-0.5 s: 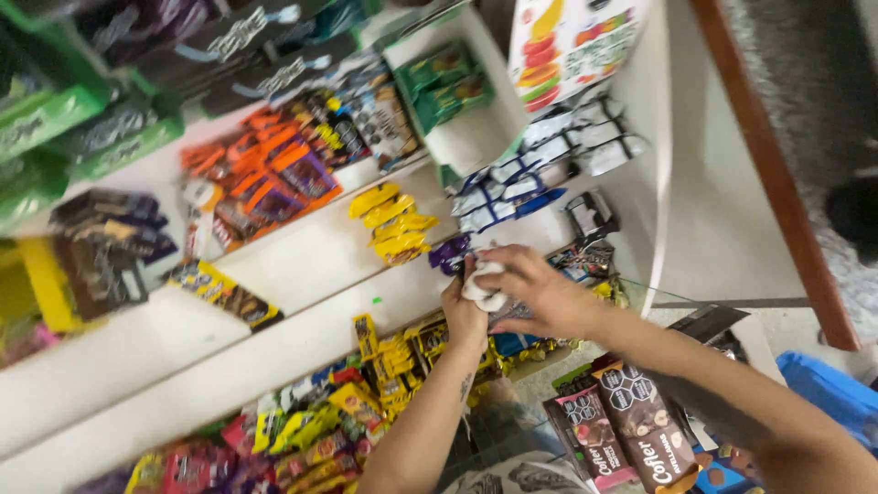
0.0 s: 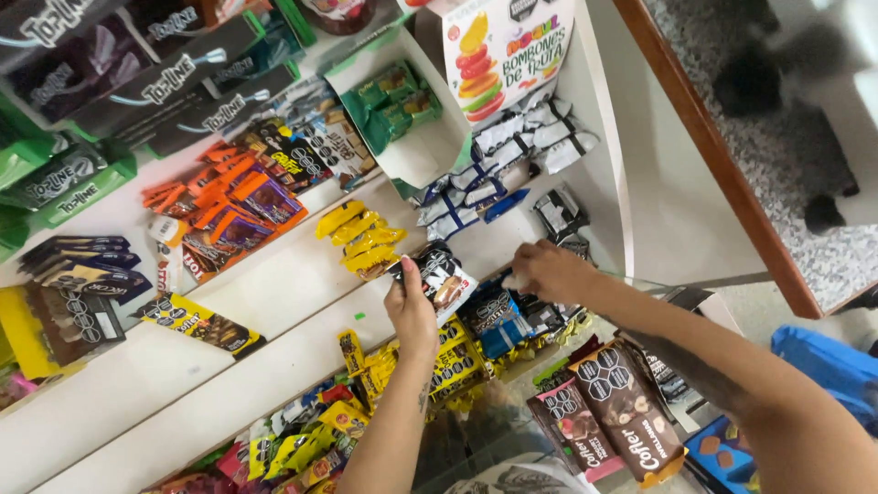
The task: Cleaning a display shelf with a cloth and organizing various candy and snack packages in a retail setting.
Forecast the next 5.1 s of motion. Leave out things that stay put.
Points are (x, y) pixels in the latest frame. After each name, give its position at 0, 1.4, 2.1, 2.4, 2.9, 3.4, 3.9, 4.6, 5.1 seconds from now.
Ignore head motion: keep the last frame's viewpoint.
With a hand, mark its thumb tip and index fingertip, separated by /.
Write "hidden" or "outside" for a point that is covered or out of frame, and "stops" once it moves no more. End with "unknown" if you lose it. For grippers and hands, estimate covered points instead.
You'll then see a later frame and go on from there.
white cloth: (516, 279) (562, 159) (590, 193) (547, 206) (550, 208) hidden hidden (468, 343) (600, 356)
bunch of black and white snack packets: (442, 281) (472, 289) (475, 295) (484, 298) (482, 302) (479, 292) (468, 288) (470, 365) (458, 422)
black and silver snack packet: (558, 213) (558, 213) (558, 213) (558, 213) (558, 213) (558, 213) (554, 220) (517, 294) (460, 410)
left hand: (410, 268)/(429, 277) (443, 265)/(452, 278) (445, 273)/(451, 286) (455, 272)/(456, 287) (457, 268)/(449, 288) (445, 267)/(446, 281) (443, 261)/(436, 281) (423, 328)/(460, 322) (430, 366)/(453, 329)
right hand: (521, 292)/(519, 278) (565, 187)/(577, 150) (571, 198)/(573, 182) (537, 221)/(540, 180) (537, 217)/(540, 172) (573, 256)/(574, 207) (552, 248)/(557, 204) (448, 356)/(441, 339) (514, 366)/(453, 359)

